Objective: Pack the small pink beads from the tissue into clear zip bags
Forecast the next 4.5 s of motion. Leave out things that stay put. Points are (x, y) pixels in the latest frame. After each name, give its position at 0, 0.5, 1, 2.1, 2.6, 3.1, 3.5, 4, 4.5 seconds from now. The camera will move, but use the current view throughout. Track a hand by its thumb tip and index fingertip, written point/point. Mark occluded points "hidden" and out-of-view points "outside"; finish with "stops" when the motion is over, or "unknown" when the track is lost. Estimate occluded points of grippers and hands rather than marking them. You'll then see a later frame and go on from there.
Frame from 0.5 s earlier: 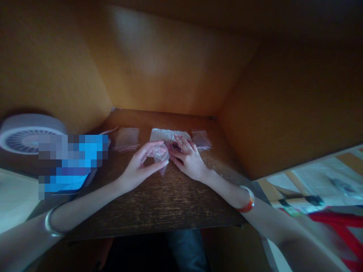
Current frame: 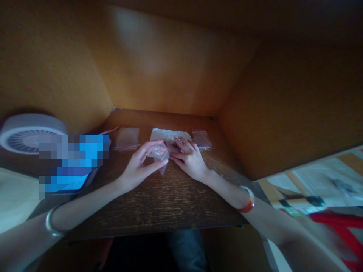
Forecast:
clear zip bag: (161, 156) (165, 163) (166, 164) (161, 156) (157, 154) (155, 152) (155, 152) (155, 152) (159, 158)
left hand: (166, 161)/(164, 144) (170, 170)/(171, 153) (170, 172)/(172, 153) (167, 161)/(165, 146) (164, 157)/(159, 144) (164, 154)/(158, 142) (164, 154)/(158, 143) (164, 155)/(159, 143) (169, 161)/(167, 153)
right hand: (172, 156)/(170, 156) (177, 156)/(173, 152) (178, 157)/(167, 152) (178, 150)/(175, 143) (176, 151)/(174, 151) (175, 153)/(175, 150) (180, 151)/(176, 150) (176, 153)/(175, 152) (177, 148)/(176, 147)

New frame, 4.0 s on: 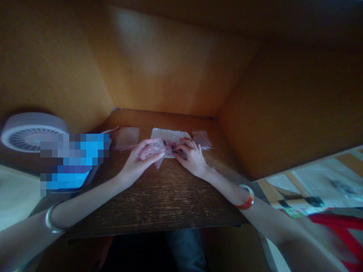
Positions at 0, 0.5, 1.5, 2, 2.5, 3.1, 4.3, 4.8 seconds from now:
clear zip bag: (155, 152) (159, 157) (159, 165) (159, 161) (171, 159) (166, 158) (164, 160) (164, 162)
left hand: (164, 154)/(159, 142) (168, 160)/(167, 153) (164, 157)/(172, 160) (163, 151)/(170, 154) (170, 168)/(175, 165) (167, 160)/(171, 162) (157, 149)/(157, 151) (161, 153)/(162, 154)
right hand: (176, 153)/(175, 152) (177, 148)/(176, 147) (171, 162)/(163, 155) (172, 160)/(168, 156) (183, 147)/(182, 147) (178, 149)/(179, 151) (176, 153)/(175, 152) (174, 155)/(173, 156)

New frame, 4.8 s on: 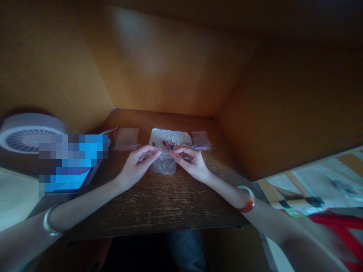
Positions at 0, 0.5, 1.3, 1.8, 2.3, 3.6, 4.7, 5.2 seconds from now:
clear zip bag: (164, 162) (165, 164) (164, 170) (164, 173) (165, 171) (204, 145) stops
left hand: (161, 154)/(162, 155) (162, 156)/(164, 156) (165, 161)/(166, 163) (165, 161)/(168, 166) (166, 162)/(169, 165) (206, 137)/(205, 135) (199, 145)/(200, 143) (197, 144)/(197, 143)
right hand: (173, 156)/(172, 156) (172, 158)/(171, 158) (169, 164)/(168, 166) (167, 166)/(170, 170) (169, 164)/(168, 168) (209, 138)/(211, 135) (216, 150)/(215, 141) (215, 148)/(210, 140)

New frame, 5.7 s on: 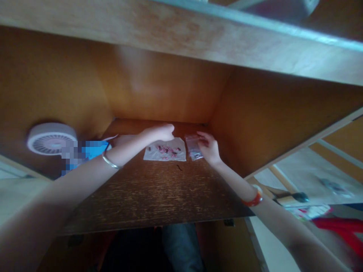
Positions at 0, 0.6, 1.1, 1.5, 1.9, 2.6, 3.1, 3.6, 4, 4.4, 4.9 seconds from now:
clear zip bag: (125, 139) (123, 140) (123, 139) (152, 171) (156, 172) (160, 173) (156, 181) (160, 171) (160, 167) (162, 169) (178, 181)
pink handheld fan: (52, 141) (52, 141) (52, 141) (52, 141) (52, 141) (52, 141) (52, 141) (52, 141) (52, 141) (72, 152) (93, 163)
left hand: (172, 140)/(171, 139) (128, 149)/(131, 151) (133, 148)/(132, 153) (162, 154)/(155, 165) (168, 151)/(161, 169) (171, 167)/(167, 175) (171, 176)/(167, 183) (174, 167)/(171, 172) (170, 166)/(165, 173) unknown
right hand: (199, 142)/(196, 133) (146, 154)/(138, 153) (153, 149)/(154, 157) (158, 161)/(158, 171) (167, 164)/(162, 175) (168, 166)/(168, 172) (166, 176)/(165, 177) (169, 164)/(166, 168) (168, 163)/(167, 165) (171, 166)/(173, 165) (157, 185)/(150, 170)

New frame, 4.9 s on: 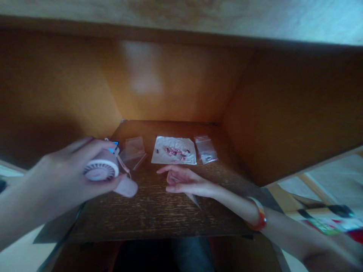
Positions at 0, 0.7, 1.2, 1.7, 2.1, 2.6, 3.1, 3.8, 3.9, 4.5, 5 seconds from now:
clear zip bag: (190, 194) (210, 260) (222, 211) (224, 225) (223, 220) (214, 200) (199, 213) (196, 206) (197, 205) (204, 195) (205, 194)
pink handheld fan: (101, 168) (161, 235) (169, 205) (164, 233) (167, 222) (168, 190) (168, 179) (173, 174) (173, 174) (171, 179) (180, 199)
smartphone with lit screen: (113, 147) (100, 162) (103, 158) (103, 154) (108, 148) stops
left hand: (121, 181)/(120, 160) (104, 174)/(106, 157) (103, 171)/(104, 154) (97, 174)/(103, 159) (108, 165)/(111, 151) (171, 203)/(169, 189) (173, 192)/(181, 181) (174, 193)/(181, 180) (174, 194)/(180, 179) (170, 196)/(177, 172) (173, 220)/(181, 195)
right hand: (166, 195)/(158, 177) outside/(189, 252) (198, 231)/(195, 215) (200, 259)/(195, 234) (198, 247)/(194, 225) (186, 208)/(186, 202) (175, 215)/(167, 203) (173, 204)/(163, 188) (175, 204)/(168, 192) (183, 194)/(183, 193) (184, 187)/(183, 187)

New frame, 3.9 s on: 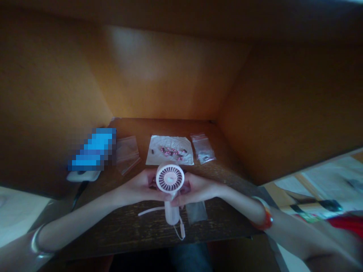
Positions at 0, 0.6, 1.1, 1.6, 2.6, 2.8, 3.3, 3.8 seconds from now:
clear zip bag: (196, 210) (204, 199) (204, 197) (187, 190) (182, 186) (178, 181) stops
pink handheld fan: (170, 178) (168, 184) (179, 208) (164, 217) (165, 211) (183, 210) (181, 206) (177, 217)
left hand: (172, 200)/(178, 183) (168, 204)/(175, 175) (172, 231)/(179, 202) (171, 249)/(178, 229) (163, 258)/(176, 225) (164, 257)/(173, 226) (165, 235)/(173, 218) (156, 259)/(168, 234)
right hand: (173, 210)/(166, 196) (182, 199)/(181, 197) (182, 191)/(181, 190) (188, 178)/(172, 177) (176, 168)/(178, 174) stops

